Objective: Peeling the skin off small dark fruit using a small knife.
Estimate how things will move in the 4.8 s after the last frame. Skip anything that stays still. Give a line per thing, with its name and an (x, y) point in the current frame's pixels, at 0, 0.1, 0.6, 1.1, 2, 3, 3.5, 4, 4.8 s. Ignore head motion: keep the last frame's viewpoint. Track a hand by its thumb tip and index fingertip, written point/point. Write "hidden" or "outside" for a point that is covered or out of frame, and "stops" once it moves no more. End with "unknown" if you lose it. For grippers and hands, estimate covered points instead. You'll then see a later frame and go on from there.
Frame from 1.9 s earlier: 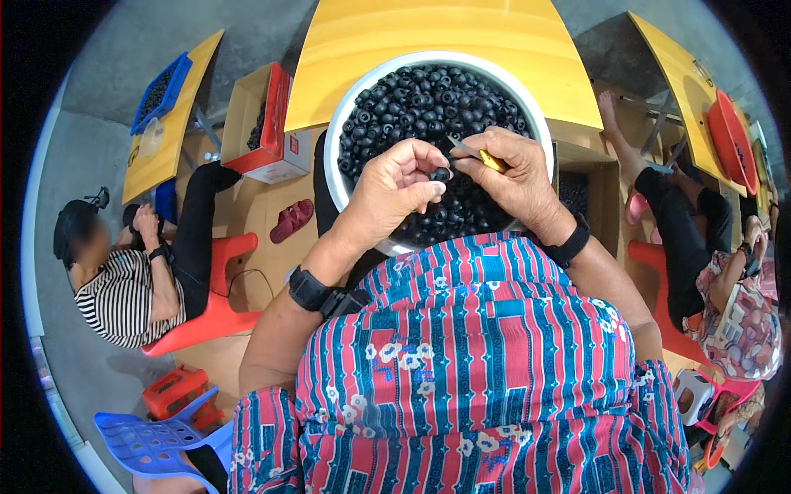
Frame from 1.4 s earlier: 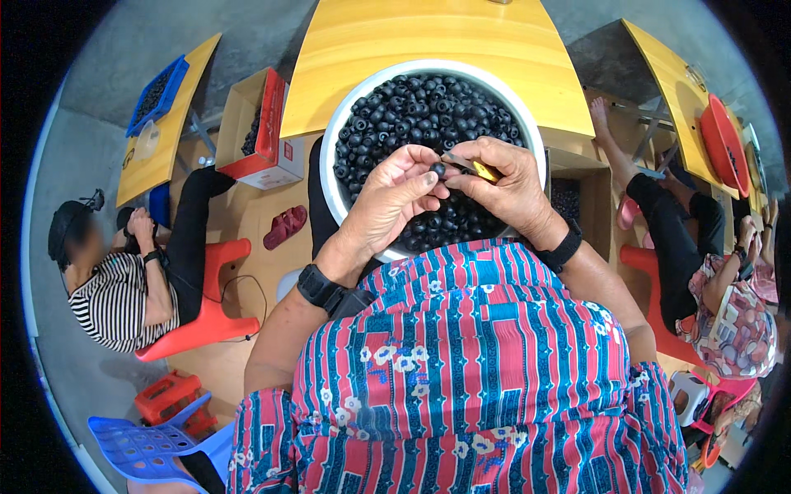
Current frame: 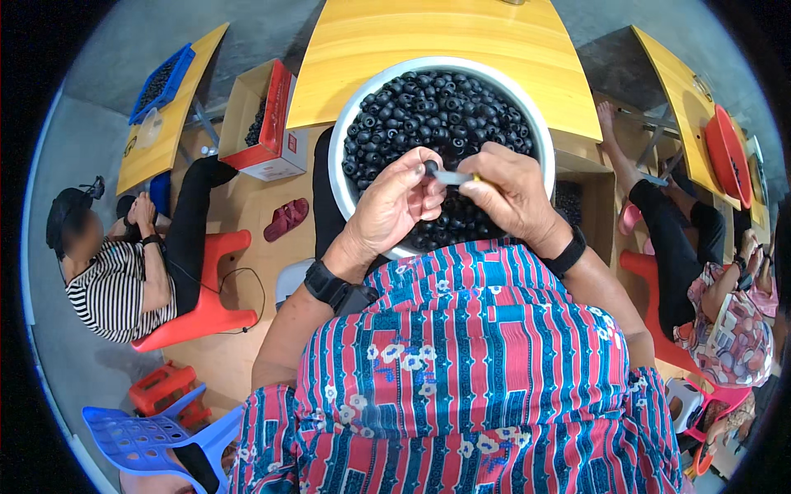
small yellow-handled knife: (467, 180) (462, 184) (462, 180) (463, 180) (475, 182) (477, 196) (464, 181) stops
small dark round fruit: (430, 168) (430, 169) (433, 172) (434, 173) (444, 172) (450, 173) (440, 168) stops
left hand: (421, 165)/(437, 169) (419, 164)/(435, 168) (422, 171)/(439, 172) (423, 171)/(439, 171) (435, 177)/(453, 168) (439, 173)/(457, 167) (423, 166)/(444, 166) (426, 168)/(449, 169) (428, 168)/(448, 173)
right hand: (463, 187)/(466, 173) (453, 195)/(461, 180) (455, 194)/(463, 177) (455, 191)/(465, 178) (458, 189)/(449, 160) (464, 188)/(460, 173) (451, 196)/(471, 180) stops

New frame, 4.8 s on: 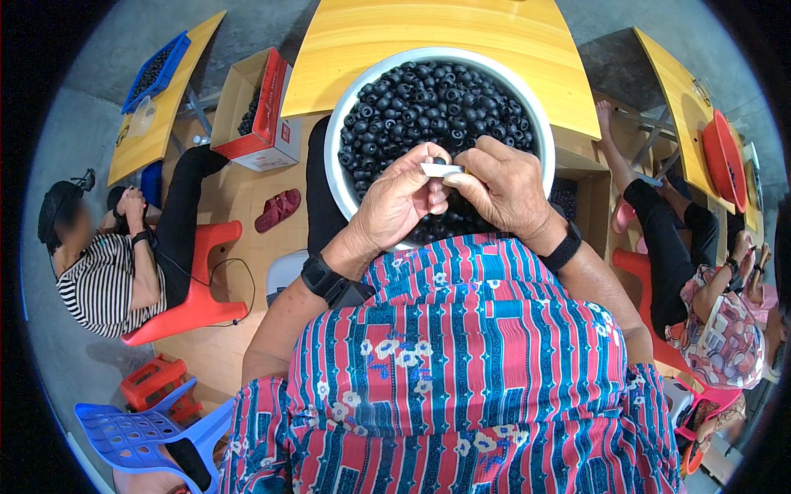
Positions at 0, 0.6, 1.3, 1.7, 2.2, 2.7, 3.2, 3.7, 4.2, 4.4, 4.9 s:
small yellow-handled knife: (460, 170) (469, 142) (469, 184) (463, 187) (472, 160) (466, 177) (475, 164) (459, 173) (459, 173) (459, 172) (452, 164)
right hand: (448, 183)/(469, 172) (466, 149)/(480, 148) (461, 177)/(441, 148) (461, 175)/(436, 148) (451, 175)/(459, 155) (451, 187)/(448, 162) (464, 174)/(466, 154) (449, 186)/(464, 173) (449, 186)/(464, 174) (450, 181)/(459, 165) (451, 173)/(465, 167)

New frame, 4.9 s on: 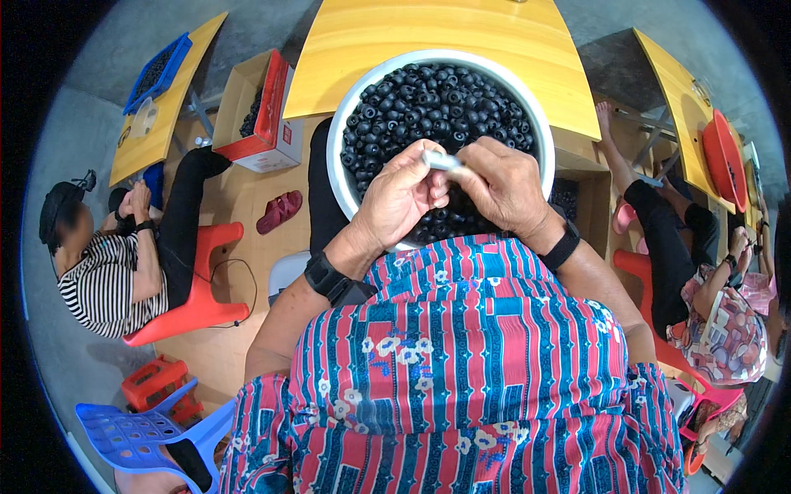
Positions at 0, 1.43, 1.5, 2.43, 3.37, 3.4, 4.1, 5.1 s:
small yellow-handled knife: (455, 164) (479, 177) (500, 157) (507, 153) (515, 142) (514, 142) (484, 156) (465, 171)
small dark round fruit: hidden hidden hidden hidden hidden hidden (459, 162) (439, 156)
left hand: (426, 153)/(442, 157) (418, 141)/(434, 144) (411, 139)/(426, 140) (415, 143)/(429, 135) (451, 146)/(451, 129) (451, 145)/(450, 129) (452, 153)/(462, 156) (423, 144)/(441, 160)
right hand: (454, 173)/(468, 167) (474, 171)/(459, 148) (484, 152)/(476, 137) (484, 154)/(477, 136) (493, 138)/(489, 124) (492, 139)/(487, 124) (461, 175)/(461, 147) (454, 184)/(463, 169)

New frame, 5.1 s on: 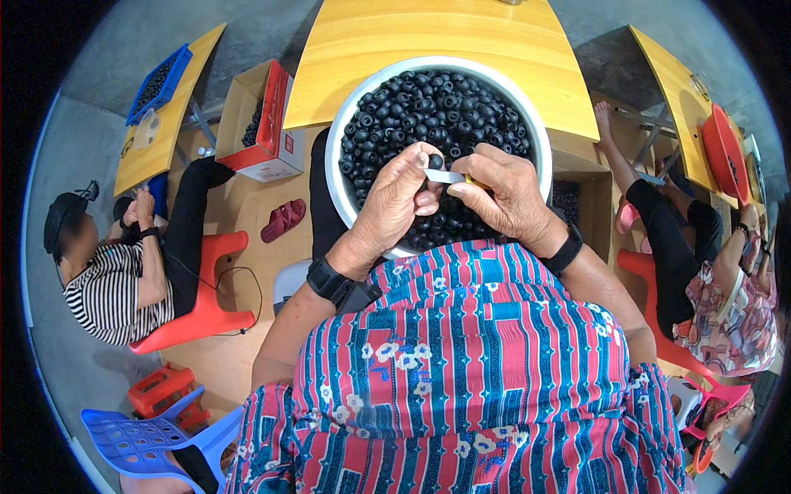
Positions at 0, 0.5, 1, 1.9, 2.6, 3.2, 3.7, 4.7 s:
small yellow-handled knife: (461, 178) (459, 177) (460, 178) (471, 142) (459, 187) (467, 180) (462, 181) (460, 179)
right hand: (450, 191)/(460, 175) (450, 192)/(462, 176) (450, 192)/(462, 176) (467, 158)/(471, 149) (459, 195)/(435, 153) (457, 195)/(461, 172) stops

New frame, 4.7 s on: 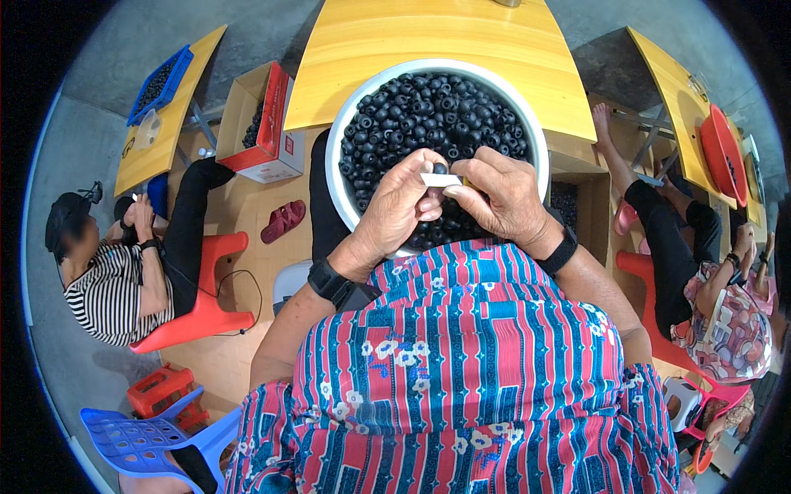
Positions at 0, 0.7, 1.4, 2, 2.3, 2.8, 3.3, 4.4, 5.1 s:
small yellow-handled knife: (457, 180) (474, 164) (471, 170) (473, 165) (465, 175) (458, 182) (457, 182) (457, 187) (495, 159)
small dark round fruit: (440, 169) (448, 170) (447, 176) (446, 177) (435, 169) (436, 171) (436, 172) (434, 171) (399, 188)
left hand: (423, 163)/(444, 172) (435, 169)/(444, 168) (435, 169)/(449, 174) (434, 171)/(454, 168) (420, 161)/(438, 165) (421, 168)/(438, 172) (422, 170)/(440, 172) (425, 167)/(442, 166) (396, 157)/(418, 181)
right hand: (451, 193)/(461, 177) (448, 184)/(457, 159) (449, 187)/(452, 163) (450, 190)/(451, 164) (454, 187)/(460, 172) (447, 196)/(461, 180) (448, 194)/(462, 180) (447, 196)/(434, 157) (478, 158)/(471, 141)

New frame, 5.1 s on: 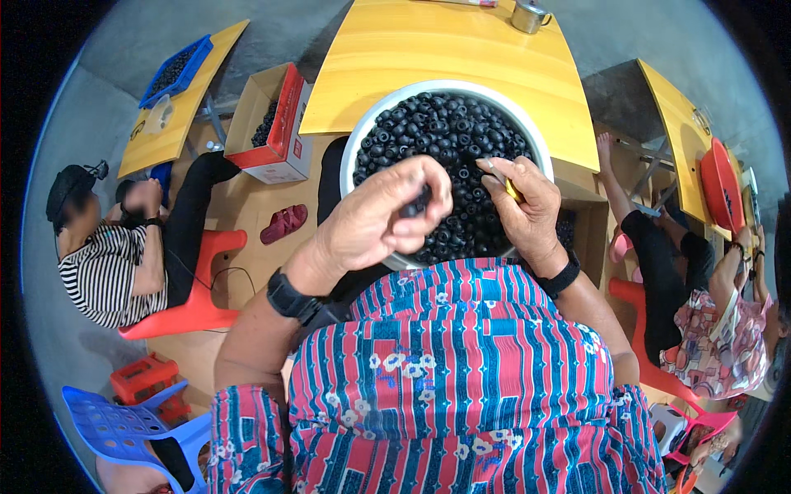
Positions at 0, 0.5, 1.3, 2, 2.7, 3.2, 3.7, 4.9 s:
small yellow-handled knife: (504, 182) (526, 177) (500, 195) (468, 198) (479, 186) (469, 202) (467, 200) (493, 179)
left hand: (418, 172)/(436, 197) outside (500, 408)/(513, 449) (404, 197)/(399, 219) (428, 195)/(431, 205) (431, 199)/(437, 203) unknown
right hand: (488, 179)/(484, 163) (503, 172)/(499, 160) (498, 199)/(495, 185) (471, 210)/(478, 201) (474, 203)/(473, 194) (474, 224)/(476, 204) (471, 218)/(474, 204) (464, 201)/(462, 181)

